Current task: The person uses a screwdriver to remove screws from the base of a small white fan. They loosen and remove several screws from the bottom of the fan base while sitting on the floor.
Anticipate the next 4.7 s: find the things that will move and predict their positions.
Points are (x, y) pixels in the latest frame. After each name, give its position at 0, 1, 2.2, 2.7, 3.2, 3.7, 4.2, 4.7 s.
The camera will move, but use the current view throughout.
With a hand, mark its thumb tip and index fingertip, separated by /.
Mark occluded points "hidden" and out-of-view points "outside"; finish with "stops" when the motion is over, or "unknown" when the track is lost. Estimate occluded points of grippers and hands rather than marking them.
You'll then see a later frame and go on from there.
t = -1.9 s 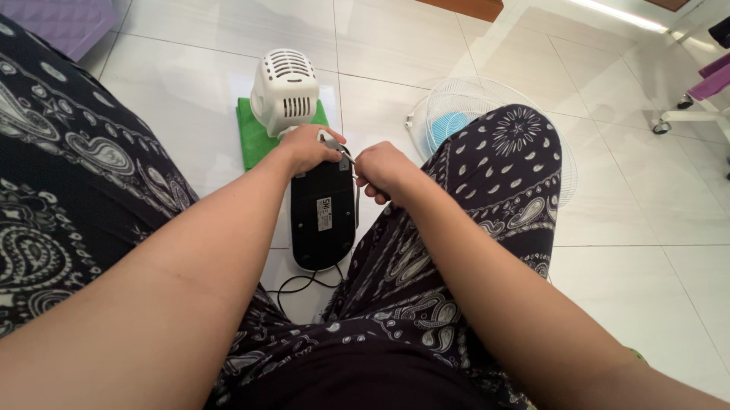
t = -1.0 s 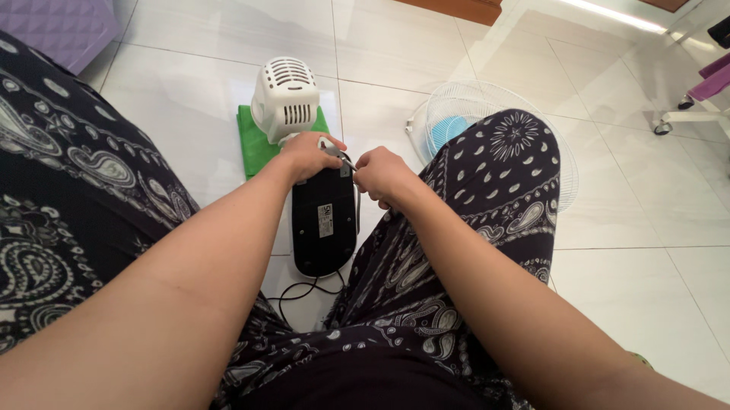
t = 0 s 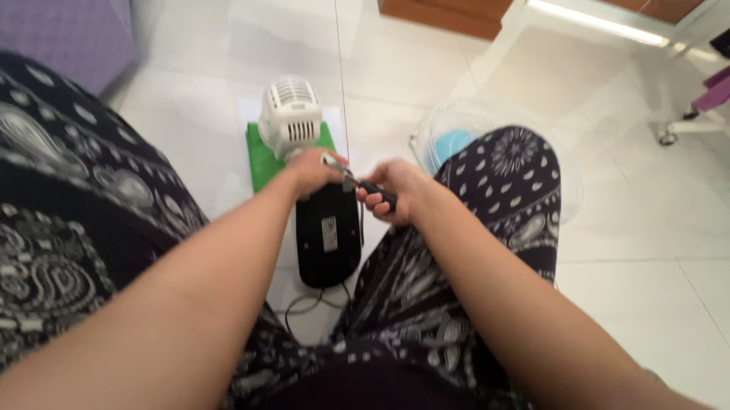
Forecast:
right hand: (366, 173)/(355, 182) (365, 191)/(362, 195) (367, 191)/(356, 185) (370, 178)/(361, 180) (377, 175)/(356, 185) (363, 179)/(360, 187) (364, 183)/(359, 188) (364, 189)/(356, 187)

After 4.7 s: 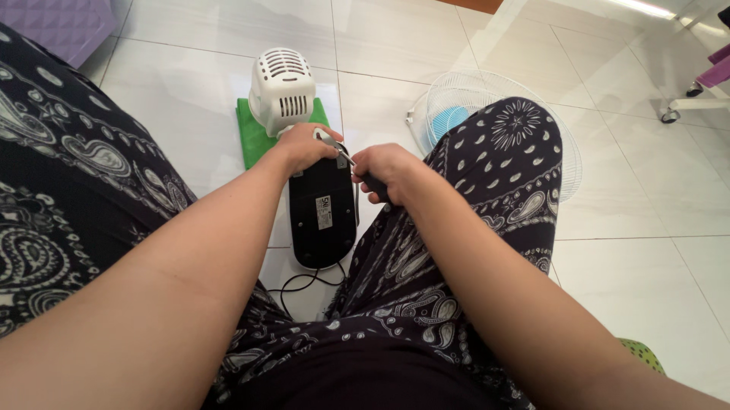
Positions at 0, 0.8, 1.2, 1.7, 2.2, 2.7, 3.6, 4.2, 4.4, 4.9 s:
black-handled screwdriver: (363, 174) (357, 163) (359, 168) (358, 169) (351, 168) (356, 168) (356, 175) (355, 174) (356, 176) (383, 175)
right hand: (358, 169)/(350, 167) (358, 153)/(352, 165) (351, 162)/(352, 170) (357, 163)/(356, 167) (357, 159)/(351, 166) (368, 157)/(348, 166) (349, 161)/(348, 169) (353, 170)/(345, 151) (353, 173)/(344, 153) (383, 151)/(376, 153)

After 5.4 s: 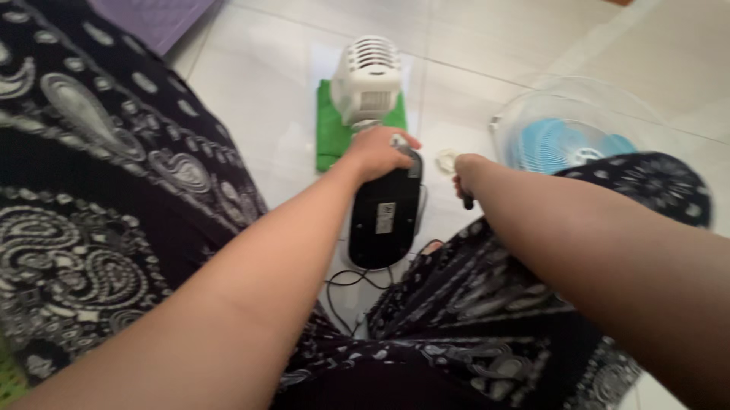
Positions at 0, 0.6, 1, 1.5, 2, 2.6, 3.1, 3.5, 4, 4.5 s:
black-handled screwdriver: (465, 191) (464, 184) (466, 184) (459, 146) (447, 128) (395, 219) (401, 220) (399, 221) (398, 216) (402, 200)
left hand: (409, 165)/(415, 147) (414, 166)/(421, 147) (414, 167)/(421, 148) (406, 136)/(419, 147) (406, 132)/(418, 139) (414, 130)/(419, 143) (413, 134)/(416, 147) (415, 132)/(413, 145) (416, 132)/(419, 145) (410, 130)/(423, 145)
right hand: (461, 166)/(457, 173) (457, 158)/(455, 168) (460, 162)/(456, 168) (471, 127)/(468, 129) (450, 111)/(439, 119) (396, 212)/(388, 210) (401, 212)/(391, 210) (400, 215)/(391, 212) (402, 209)/(391, 210) (402, 188)/(396, 204)

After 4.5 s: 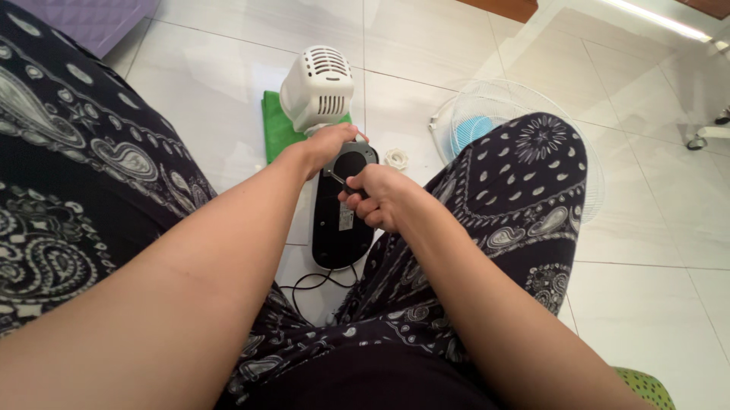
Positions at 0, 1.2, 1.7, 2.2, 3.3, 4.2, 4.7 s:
right hand: (350, 180)/(347, 195) (349, 178)/(342, 186) (341, 197)/(343, 193) (342, 178)/(336, 181) (345, 180)/(342, 187) (340, 193)/(334, 201) (342, 186)/(334, 187)

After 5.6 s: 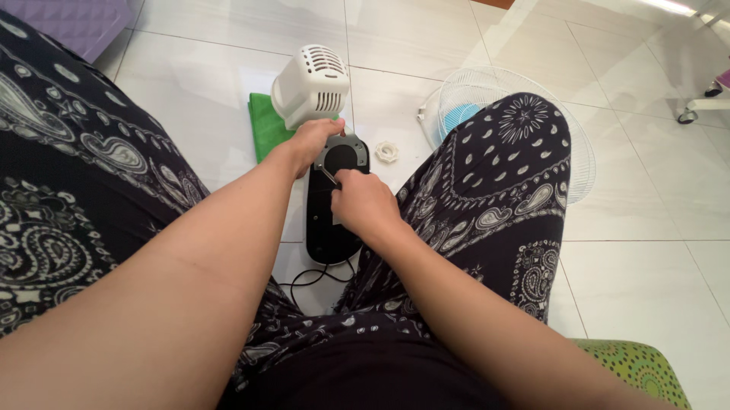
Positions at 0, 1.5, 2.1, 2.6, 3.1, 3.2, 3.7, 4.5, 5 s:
left hand: (342, 119)/(343, 137) (331, 106)/(343, 133) (306, 90)/(345, 133) (314, 94)/(344, 134) (316, 95)/(345, 134) (318, 96)/(345, 135) (327, 100)/(345, 135) (326, 106)/(341, 139) (337, 119)/(344, 136)
right hand: (338, 187)/(343, 188) (341, 186)/(337, 203) (336, 186)/(340, 199) (333, 184)/(338, 199) (336, 186)/(327, 195) (329, 186)/(329, 192) (336, 190)/(341, 197) (329, 192)/(333, 194) (338, 188)/(331, 192)

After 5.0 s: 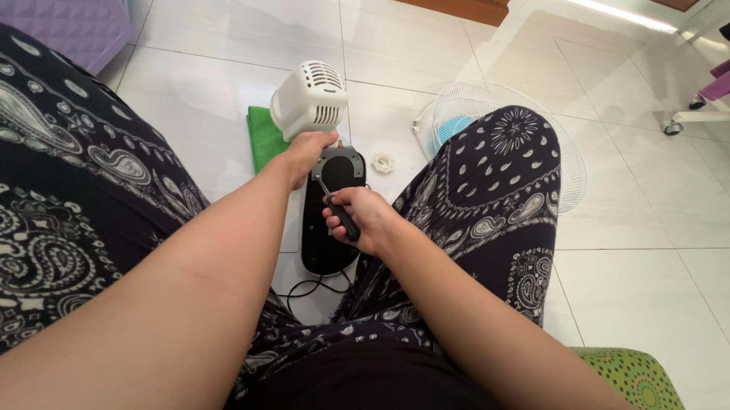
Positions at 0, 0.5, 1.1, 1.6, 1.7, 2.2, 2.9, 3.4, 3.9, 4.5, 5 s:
black-handled screwdriver: (335, 207) (335, 204) (339, 200) (342, 196) (347, 198) (344, 202) (337, 200) (342, 199) (339, 202) (335, 200) (341, 202)
right hand: (336, 198)/(329, 201) (332, 202)/(326, 198) (341, 205)/(337, 196) (345, 194)/(340, 190) (349, 195)/(343, 190) (342, 198)/(338, 196) (341, 191)/(326, 202) (342, 188)/(332, 194) (340, 193)/(334, 195) (340, 190)/(328, 192) (343, 191)/(332, 203)

